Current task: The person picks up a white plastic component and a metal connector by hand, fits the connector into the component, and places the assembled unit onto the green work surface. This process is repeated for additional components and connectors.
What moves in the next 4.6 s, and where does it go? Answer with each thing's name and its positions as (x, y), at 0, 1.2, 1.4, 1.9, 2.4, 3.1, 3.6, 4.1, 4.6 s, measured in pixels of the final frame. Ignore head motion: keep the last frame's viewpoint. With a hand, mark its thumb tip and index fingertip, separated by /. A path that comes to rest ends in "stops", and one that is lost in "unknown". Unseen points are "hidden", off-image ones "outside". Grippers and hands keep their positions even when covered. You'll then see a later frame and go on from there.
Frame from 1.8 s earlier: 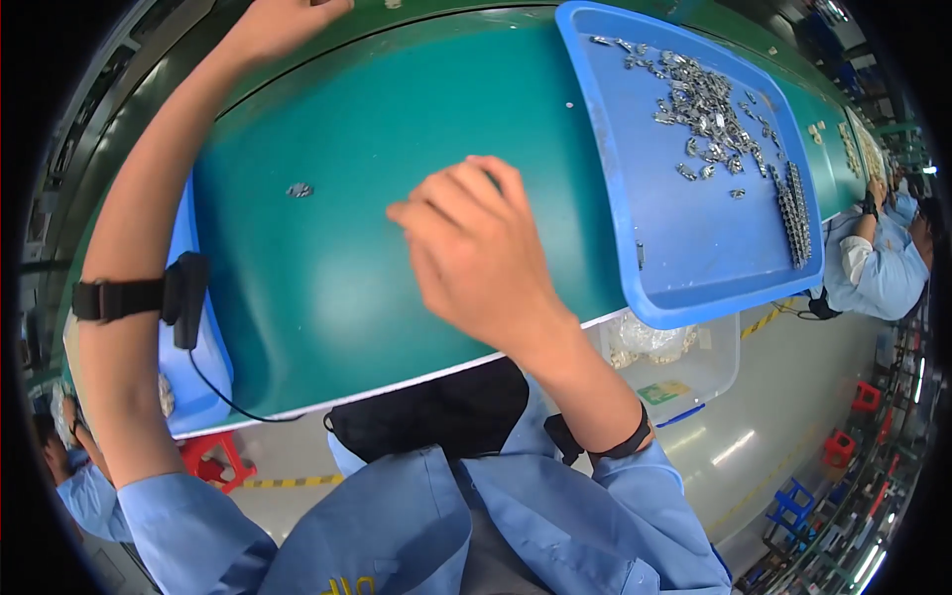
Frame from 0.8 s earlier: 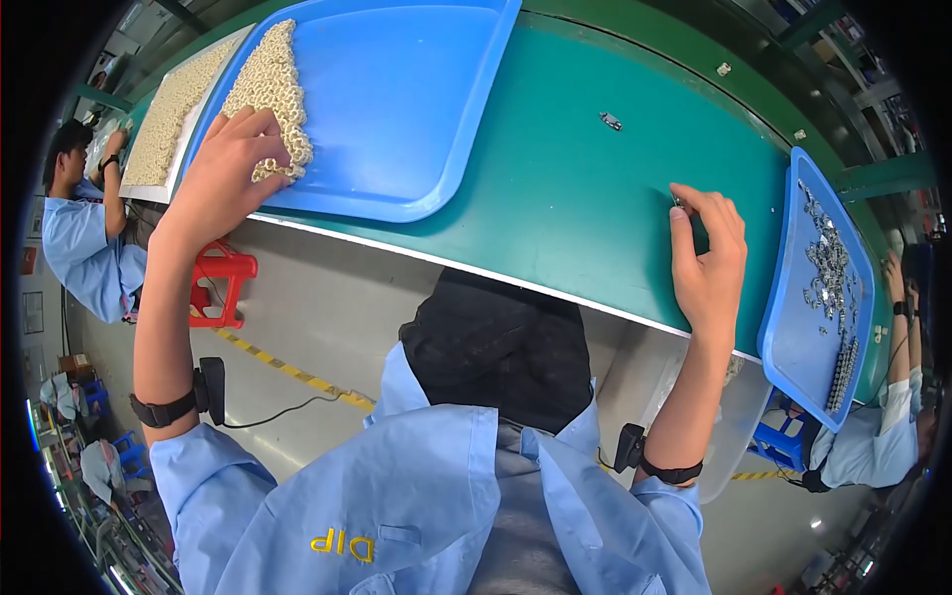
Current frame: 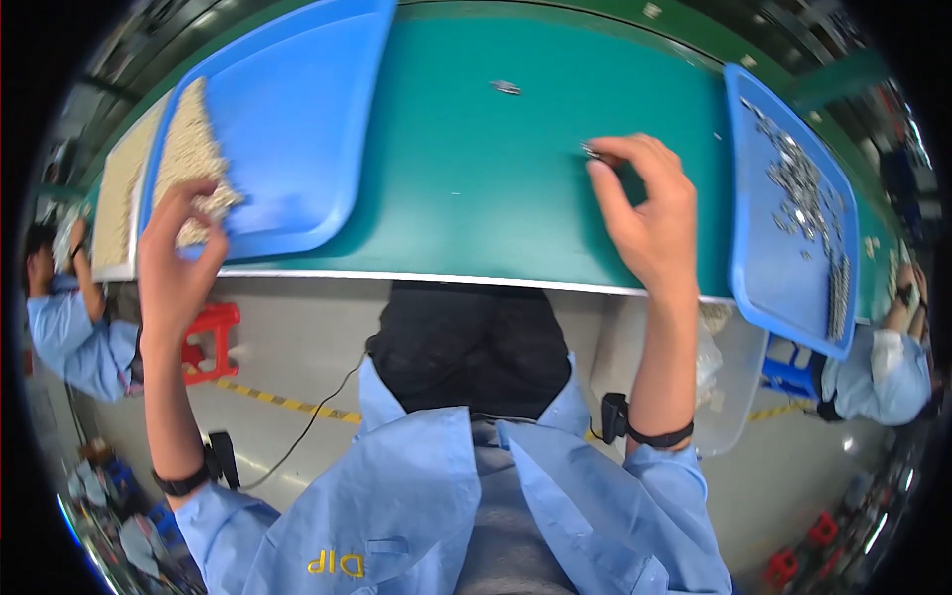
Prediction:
white plastic component: hidden (480, 350) (484, 351) (495, 268) outside outside stops
small metal connector: (592, 152) (503, 375) (501, 374) hidden hidden hidden hidden hidden hidden
small metal connector: (506, 88) (506, 88) (506, 88) (506, 88) (517, 100) (531, 116) (503, 165) (465, 236) (471, 317)
white plastic component: hidden hidden hidden hidden hidden hidden hidden (296, 253) (438, 313)
left hand: (217, 225)/(210, 222) (483, 330)/(483, 316) (484, 332)/(487, 320) (476, 269)/(477, 241) outside outside (219, 205)/(228, 186) (294, 258)/(295, 237) (432, 303)/(431, 279)
right hand: (608, 165)/(600, 142) (497, 387)/(511, 396) (498, 385)/(510, 397) (509, 312)/(516, 257) (479, 134)/(480, 89) (549, 120)/(542, 110) (514, 159)/(520, 155) (484, 237)/(477, 219) (461, 342)/(490, 304)

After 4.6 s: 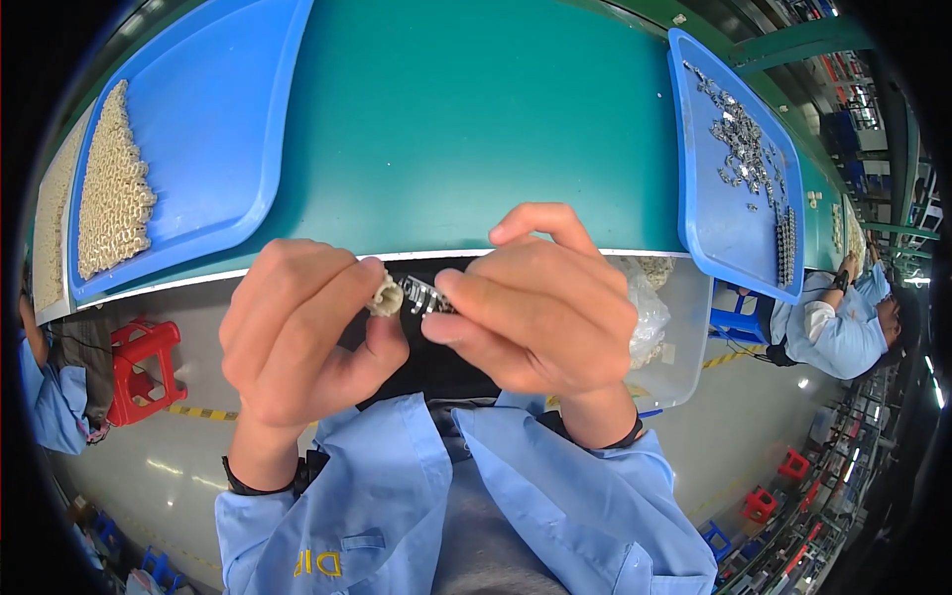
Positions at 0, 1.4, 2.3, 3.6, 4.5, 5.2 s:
small metal connector: (424, 296) (464, 174) hidden hidden hidden hidden
white plastic component: (385, 296) (470, 174) outside stops
handful of metal connectors: (741, 141) (741, 141) (741, 141) (708, 123) (525, 110) (498, 114)
left hand: (376, 286)/(373, 258) (419, 195)/(417, 164) outside (446, 215)/(465, 181) (152, 213)/(137, 207) (146, 189)/(152, 182)
right hand: (414, 325)/(443, 279) (479, 243)/(503, 182) (752, 232)/(778, 197) (693, 121)/(708, 109) (515, 119)/(528, 95) (483, 120)/(494, 111)

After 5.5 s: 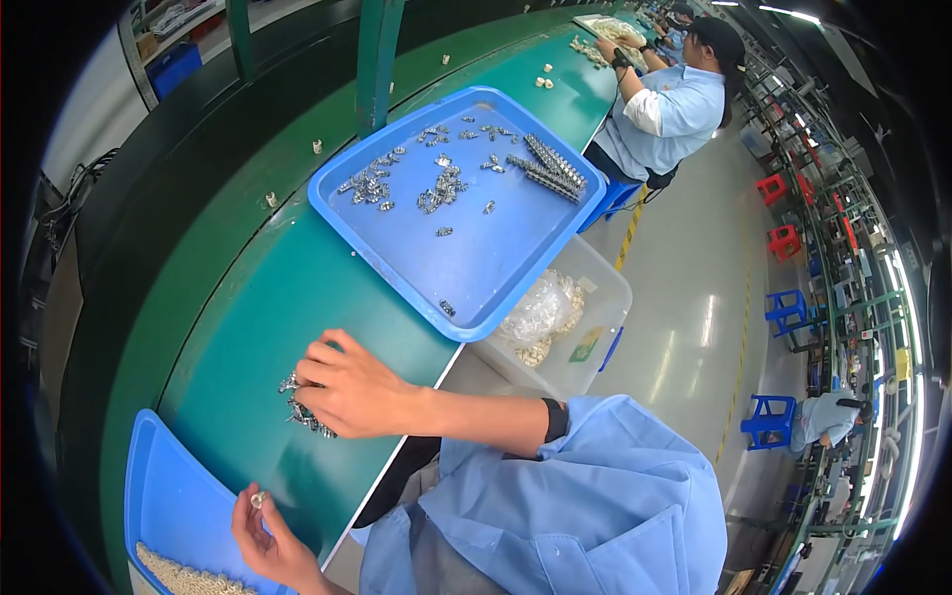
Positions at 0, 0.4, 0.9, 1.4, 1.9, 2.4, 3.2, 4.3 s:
white plastic component: (259, 500) (266, 469) (286, 472) (281, 484) (286, 483) (297, 505) (302, 508) (319, 497)
small metal connector: hidden hidden (298, 418) (291, 465) (294, 466) (293, 506) (299, 503) (318, 498)
left hand: (257, 502)/(242, 493) (271, 478)/(256, 460) (293, 483)/(270, 461) (295, 493)/(269, 476) (297, 492)/(272, 475) (292, 517)/(284, 487) (299, 521)/(292, 489) (321, 510)/(300, 477)
right hand: (315, 405)/(310, 402) (311, 394)/(303, 390) (310, 416)/(300, 409) (306, 458)/(284, 451) (305, 459)/(286, 455) (309, 497)/(288, 497) (312, 497)/(296, 494) (331, 485)/(300, 492)

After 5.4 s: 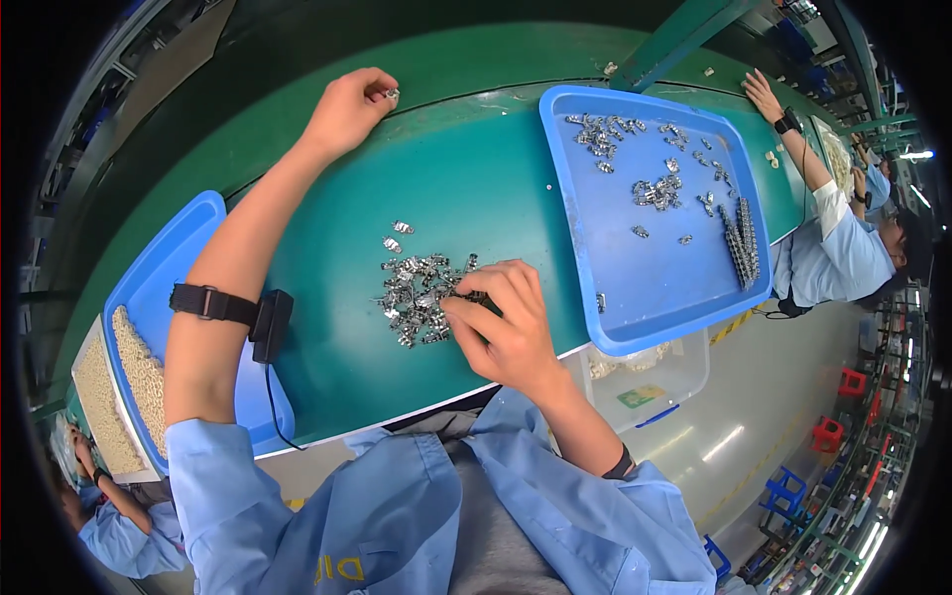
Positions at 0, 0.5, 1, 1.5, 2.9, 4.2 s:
white plastic component: (391, 97) (490, 88) stops
white plastic component: hidden hidden hidden (177, 407) (317, 464) (334, 454)
small metal connector: hidden hidden (498, 293) (510, 295) (350, 463) (351, 446)
left hand: (390, 100)/(391, 84) (188, 223)/(192, 195) (188, 401)/(178, 395) (190, 393)/(183, 392) (357, 440)/(320, 433) (359, 428)/(337, 433)
right hand: (454, 314)/(452, 304) (481, 314)/(485, 312) (500, 304)/(503, 291) (513, 306)/(517, 286) (365, 462)/(344, 455) (383, 451)/(350, 435)

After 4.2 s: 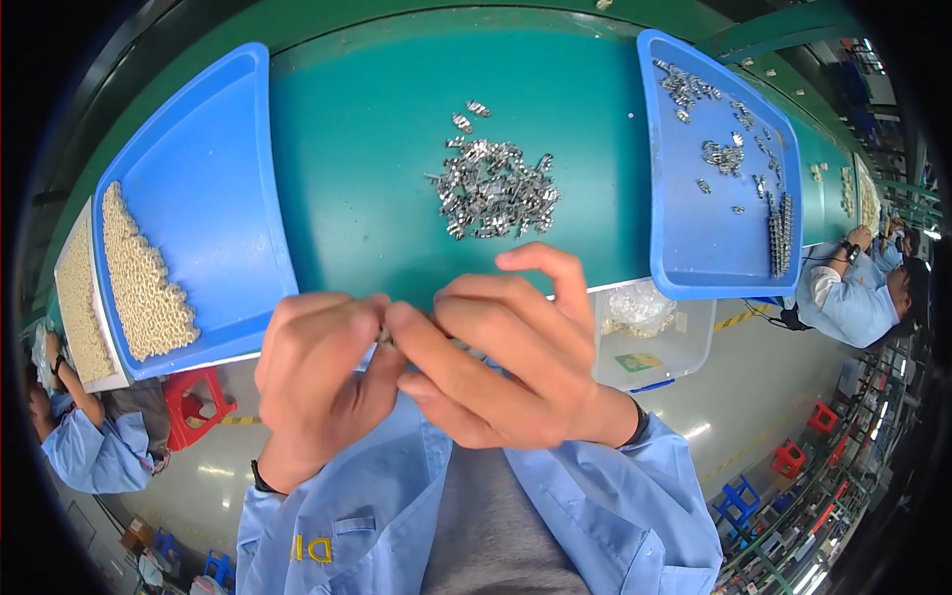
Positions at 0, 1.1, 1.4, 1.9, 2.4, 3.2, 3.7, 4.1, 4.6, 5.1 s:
white plastic component: (384, 333) outside stops
white plastic component: hidden hidden hidden hidden (164, 275) (390, 268) (382, 296) (396, 308) (423, 242) outside
small metal connector: hidden (549, 219) (584, 213) (585, 207) (599, 218) (458, 266) (403, 291) (406, 303) hidden hidden
left hand: (395, 318)/(378, 312) outside (186, 111)/(190, 81) (170, 280)/(158, 286) (176, 270)/(163, 266) (365, 274)/(405, 238) (350, 294)/(394, 262) (370, 303)/(410, 271) (415, 247)/(442, 213) outside
right hand: (428, 348)/(400, 315) (569, 225)/(572, 216) (589, 223)/(592, 227) (584, 214)/(589, 198) (594, 228)/(598, 207) (481, 273)/(475, 251) (439, 310)/(431, 291) (431, 309)/(413, 302) (486, 256)/(475, 205) (537, 221)/(542, 195)

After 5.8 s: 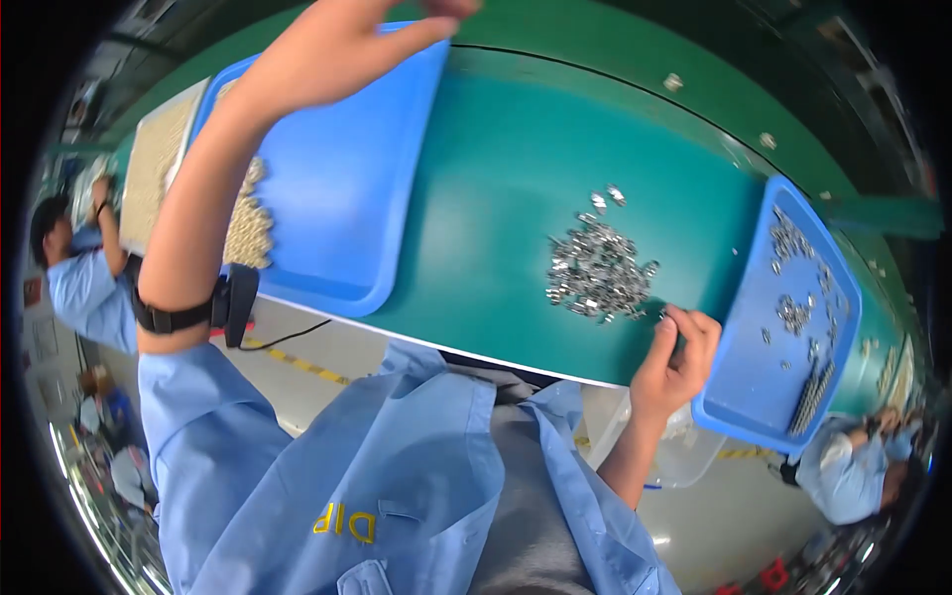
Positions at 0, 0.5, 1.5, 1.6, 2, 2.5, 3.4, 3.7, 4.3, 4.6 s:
white plastic component: hidden hidden (429, 286) (450, 309) (470, 319) (460, 337) (468, 354) (493, 300) (643, 60) (651, 73)
small metal connector: (663, 314) (657, 305) (634, 330) (630, 329) (625, 340) (503, 361) (478, 366) (496, 302) hidden hidden
left hand: (439, 43)/(452, 12) (255, 180)/(239, 182) (430, 290)/(421, 267) (456, 310)/(450, 289) (474, 323)/(470, 306) (478, 330)/(460, 321) (472, 336)/(467, 335) (489, 306)/(492, 287) (641, 69)/(631, 57) (642, 75)/(640, 54)
right hand: (664, 321)/(666, 310) (669, 317)/(665, 301) (636, 340)/(641, 324) (631, 341)/(636, 321) (622, 348)/(627, 331) (513, 373)/(527, 358) (499, 383)/(508, 383) (510, 351)/(520, 322) (622, 317)/(637, 305) (632, 332)/(641, 322)

